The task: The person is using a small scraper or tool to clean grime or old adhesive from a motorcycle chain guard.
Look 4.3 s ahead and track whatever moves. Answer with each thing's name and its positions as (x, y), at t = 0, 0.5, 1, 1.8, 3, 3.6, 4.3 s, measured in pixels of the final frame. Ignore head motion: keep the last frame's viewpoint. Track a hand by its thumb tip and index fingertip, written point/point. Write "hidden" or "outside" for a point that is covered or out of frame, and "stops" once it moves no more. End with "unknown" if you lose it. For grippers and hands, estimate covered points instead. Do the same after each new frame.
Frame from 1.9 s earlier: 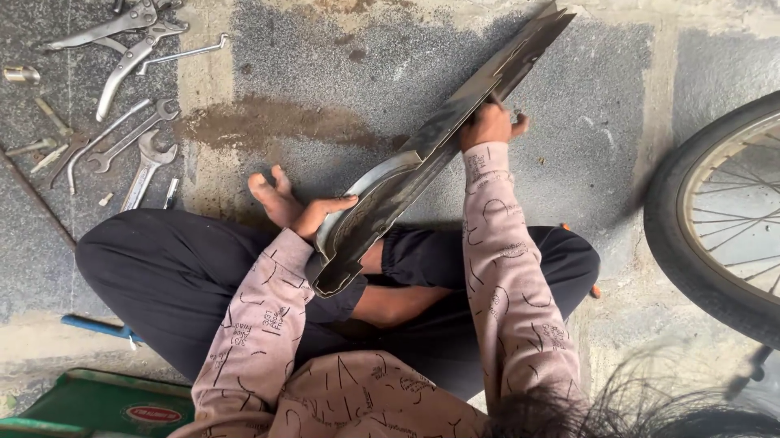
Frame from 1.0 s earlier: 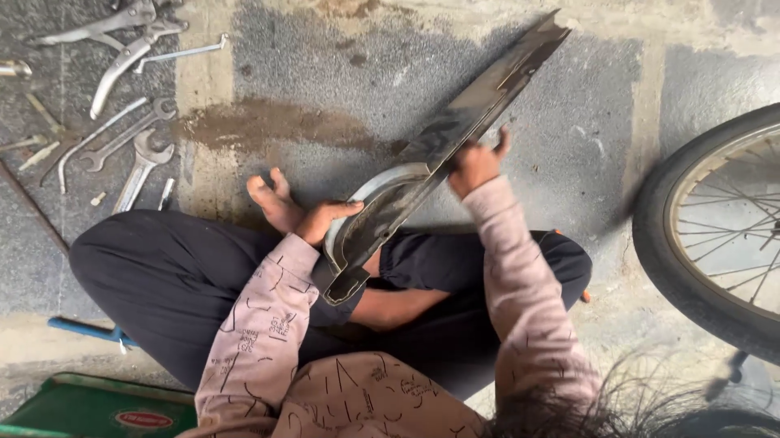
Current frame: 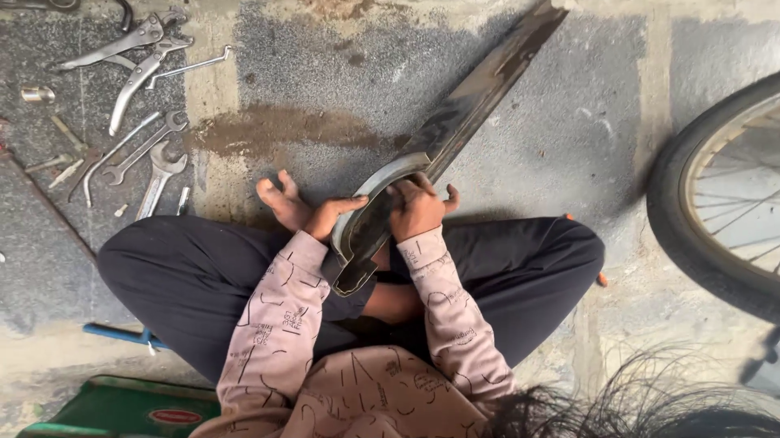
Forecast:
small orange scraper blade: (412, 181) (383, 212) (399, 200) (394, 197) hidden (381, 231) (389, 230)
right hand: (397, 192)/(397, 186) (368, 233)/(366, 228) (375, 218)/(374, 213) (380, 213)/(383, 210) (369, 226)/(370, 218) (369, 239)/(368, 235) (385, 231)/(378, 228)

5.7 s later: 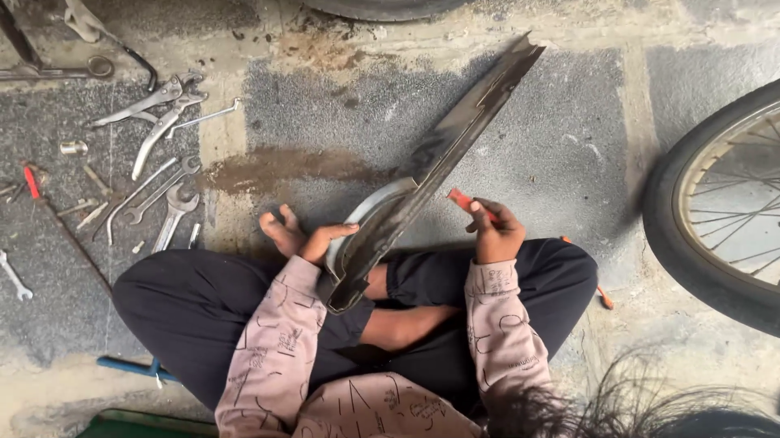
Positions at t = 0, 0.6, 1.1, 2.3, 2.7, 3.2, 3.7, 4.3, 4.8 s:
grimy metal chain guard: (427, 174) (402, 107) (417, 114) (411, 162) (413, 161) (415, 163) (407, 163) (417, 165) (421, 165)
small orange scraper blade: (469, 204) (487, 202) (490, 201) hidden hidden hidden hidden hidden hidden
left hand: (351, 224)/(367, 229) (305, 153)/(304, 100) (306, 169)/(318, 110) (339, 219)/(355, 224) (351, 224)/(363, 225) (350, 224)/(360, 216) (344, 224)/(353, 218) (355, 223)/(363, 229) (358, 231)/(365, 222)
right hand: (475, 205)/(477, 202) (494, 201)/(495, 199) (495, 201)/(498, 197) (397, 173)/(400, 168) (397, 174)/(402, 173) (387, 203)/(381, 197) (353, 243)/(338, 235) (365, 253)/(339, 253) (366, 251)/(342, 243)

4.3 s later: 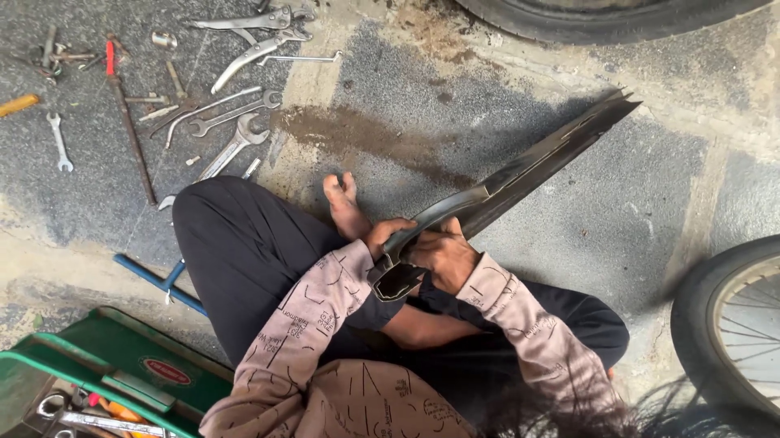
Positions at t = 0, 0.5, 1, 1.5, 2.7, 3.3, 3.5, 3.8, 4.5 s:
left hand: (411, 226)/(416, 235) (411, 235)/(420, 228) (413, 242)/(418, 228) (414, 242)/(421, 231) (412, 241)/(419, 233) (417, 231)/(426, 236) stops
right hand: (431, 268)/(406, 259) (434, 267)/(414, 251) (428, 265)/(411, 260) (431, 267)/(413, 265) (433, 264)/(416, 259) (437, 269)/(419, 267) (446, 274)/(418, 271) (448, 272)/(426, 266) (445, 271)/(423, 264)

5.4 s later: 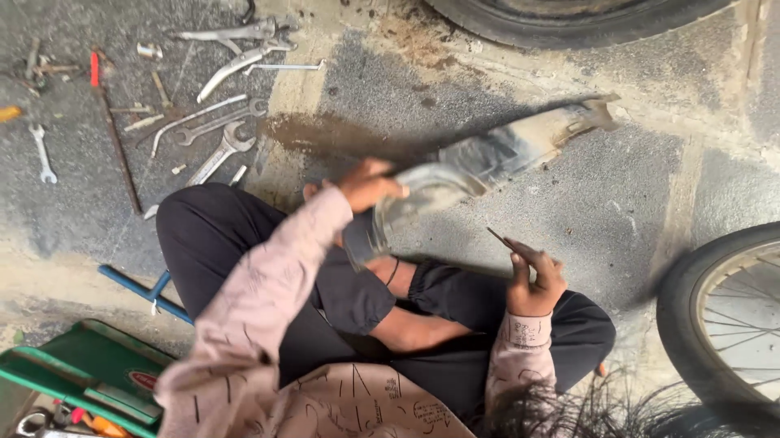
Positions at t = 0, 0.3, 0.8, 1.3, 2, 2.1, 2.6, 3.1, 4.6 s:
grimy metal chain guard: (475, 167) (497, 144) (525, 147) (475, 188) (474, 214) (474, 213) (467, 213) (468, 205) (468, 199)
small orange scraper blade: (505, 241) (519, 245) (524, 247) (522, 247) (500, 219) (500, 215) (494, 178) hidden (452, 211)
left hand: (405, 194)/(401, 174) (404, 168)/(424, 119) (414, 168)/(456, 114) (396, 212)/(403, 219) (406, 264)/(419, 286) (408, 266)/(414, 289) (413, 272)/(412, 290) (413, 270)/(415, 289) (409, 242)/(418, 282)
right hand: (510, 257)/(507, 247) (528, 258)/(528, 248) (531, 258)/(532, 248) (530, 246)/(531, 241) (497, 220)/(510, 212) (493, 213)/(508, 208) (491, 182)/(500, 181) (455, 219)/(460, 216) (454, 214)/(461, 216)

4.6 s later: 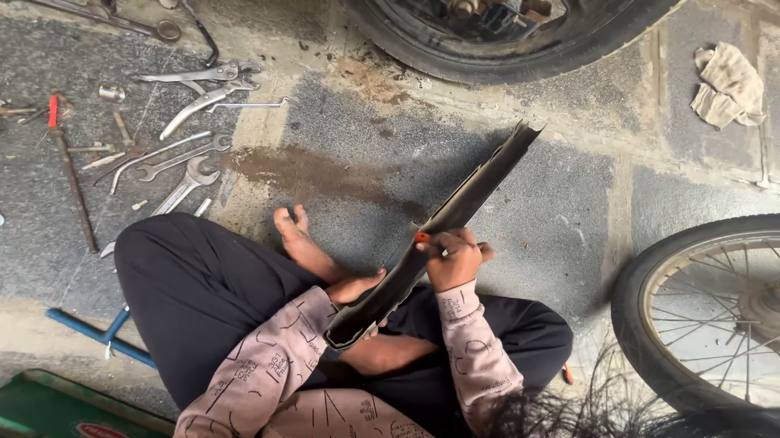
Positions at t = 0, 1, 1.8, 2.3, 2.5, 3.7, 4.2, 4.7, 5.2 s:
grimy metal chain guard: (436, 227) (434, 229) (430, 233) (431, 235) (434, 234) (438, 227) (442, 227) (441, 229) (453, 240)
small orange scraper blade: (424, 238) (440, 215) (432, 223) (432, 221) (445, 209) (456, 215) (470, 213) (469, 216) (470, 238)
left hand: (386, 273)/(397, 311) (387, 272)/(399, 309) (389, 270)/(399, 307) (388, 271)/(398, 307) (389, 271)/(399, 307) (398, 274)/(402, 311) (368, 258)/(371, 288) (406, 284)/(405, 309) (408, 298)/(404, 312)
right hand: (426, 241)/(432, 243) (437, 224)/(445, 230) (432, 225)/(440, 229) (433, 221)/(444, 226) (443, 214)/(453, 220) (458, 214)/(467, 200) (477, 214)/(475, 203) (477, 219)/(479, 211) (474, 241)/(475, 236)

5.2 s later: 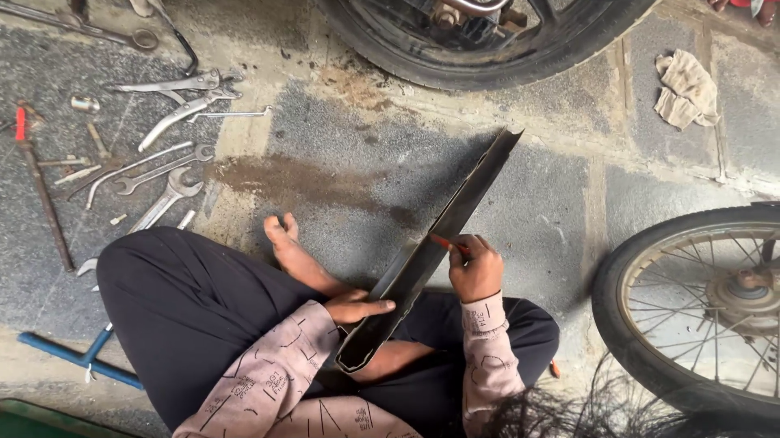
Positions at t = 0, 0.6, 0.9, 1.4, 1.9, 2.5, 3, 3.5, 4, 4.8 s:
grimy metal chain guard: (431, 247) (410, 210) (413, 168) (409, 169) (424, 190) (414, 227) (411, 219) (413, 219) stops
small orange scraper blade: (448, 245) (460, 255) (461, 257) (457, 253) (453, 253) (442, 251) (415, 225) (412, 225) (403, 229) hidden
left hand: (390, 306)/(386, 320) (352, 249)/(332, 214) (330, 196)/(334, 152) (321, 176)/(345, 150) (365, 221)/(351, 191) (346, 263)/(358, 278) (345, 260)/(359, 274) (346, 259)/(358, 271) (348, 262)/(357, 263) (353, 257)/(363, 266)
right hand: (452, 247)/(453, 242) (464, 257)/(466, 254) (463, 258)/(464, 254) (461, 253)/(463, 250) (460, 255)/(458, 253) (444, 252)/(447, 246) (409, 230)/(416, 221) (406, 229)/(409, 225) (395, 229)/(400, 228) (393, 236)/(389, 235)

